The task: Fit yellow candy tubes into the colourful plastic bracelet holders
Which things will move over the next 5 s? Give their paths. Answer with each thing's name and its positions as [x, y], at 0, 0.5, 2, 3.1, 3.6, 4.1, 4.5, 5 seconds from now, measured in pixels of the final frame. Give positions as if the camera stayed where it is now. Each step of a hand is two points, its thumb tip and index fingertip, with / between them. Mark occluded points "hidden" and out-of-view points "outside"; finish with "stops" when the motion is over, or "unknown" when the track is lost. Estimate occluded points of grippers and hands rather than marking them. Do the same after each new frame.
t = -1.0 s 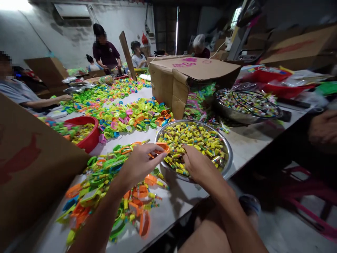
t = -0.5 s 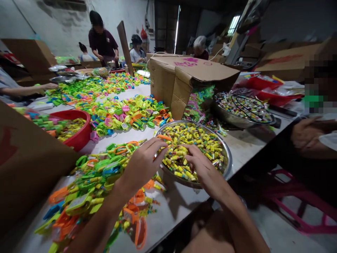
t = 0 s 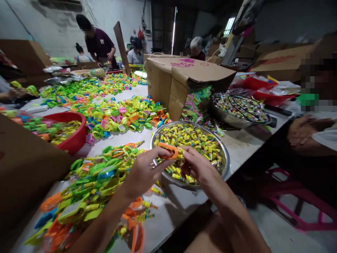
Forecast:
orange plastic bracelet holder: [168, 151] [160, 149] [158, 152] [139, 164] hidden hidden hidden hidden
yellow candy tube: [180, 153] [173, 157] [174, 160] [154, 169] hidden hidden hidden hidden
green plastic bracelet holder: hidden hidden hidden hidden hidden hidden [167, 117] [170, 142]
yellow candy tube: hidden hidden [190, 174] [172, 172] hidden hidden hidden [184, 157]
left hand: [171, 161]/[171, 157] [167, 160]/[164, 156] [160, 164]/[162, 167] [138, 175]/[141, 175] [143, 129]/[137, 135] [161, 124]/[158, 122] [172, 124]/[166, 127] [172, 150]/[169, 146]
right hand: [182, 151]/[177, 156] [190, 144]/[182, 144] [172, 164]/[164, 158] [163, 171]/[156, 168] [168, 165]/[167, 159] [165, 162]/[164, 165] [190, 157]/[179, 150] [184, 158]/[172, 152]

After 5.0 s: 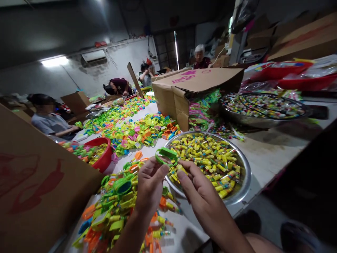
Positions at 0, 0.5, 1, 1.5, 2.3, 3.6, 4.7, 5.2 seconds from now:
green plastic bracelet holder: [166, 157] [170, 167] [169, 166] [166, 162] [137, 159] hidden hidden hidden
yellow candy tube: [181, 169] [179, 180] [179, 178] [181, 173] hidden hidden hidden hidden
left hand: [167, 164]/[166, 160] [168, 176]/[166, 174] [168, 175]/[166, 172] [167, 171]/[164, 167] [139, 169]/[141, 163] [165, 137]/[162, 137] unknown
right hand: [178, 170]/[172, 165] [181, 178]/[182, 194] [184, 175]/[187, 197] [186, 172]/[189, 195] [184, 170]/[183, 173] [186, 171]/[185, 170] unknown

